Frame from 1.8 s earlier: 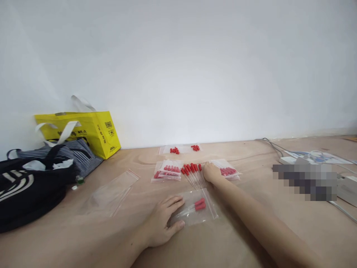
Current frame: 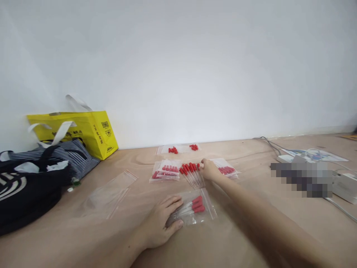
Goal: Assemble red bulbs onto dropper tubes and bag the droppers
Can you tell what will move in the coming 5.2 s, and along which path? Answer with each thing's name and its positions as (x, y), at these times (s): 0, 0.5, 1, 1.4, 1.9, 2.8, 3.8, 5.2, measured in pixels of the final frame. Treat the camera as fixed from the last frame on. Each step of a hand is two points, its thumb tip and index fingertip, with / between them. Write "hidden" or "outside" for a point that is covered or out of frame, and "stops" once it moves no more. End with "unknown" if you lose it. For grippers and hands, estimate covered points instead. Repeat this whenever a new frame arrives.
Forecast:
dropper with red bulb: (202, 172) (209, 170) (219, 189) (218, 191) (209, 197) (189, 205) hidden hidden
dropper with red bulb: (200, 173) (200, 173) (200, 173) (200, 173) (200, 173) (200, 173) (202, 170) (202, 191)
right hand: (201, 167)/(201, 165) (205, 162)/(205, 167) (221, 179)/(223, 174) (221, 183)/(224, 182) (213, 194)/(217, 193) (204, 211)/(203, 217) (200, 169)/(202, 173) (204, 189)/(207, 191)

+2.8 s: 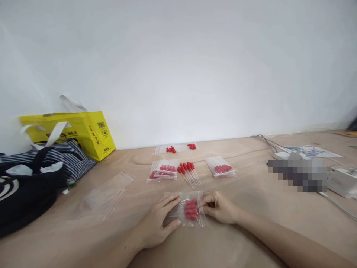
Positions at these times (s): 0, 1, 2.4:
dropper with red bulb: (195, 173) (199, 169) (199, 190)
right hand: (202, 209)/(201, 215) (198, 168)/(200, 172) (201, 188)/(204, 190)

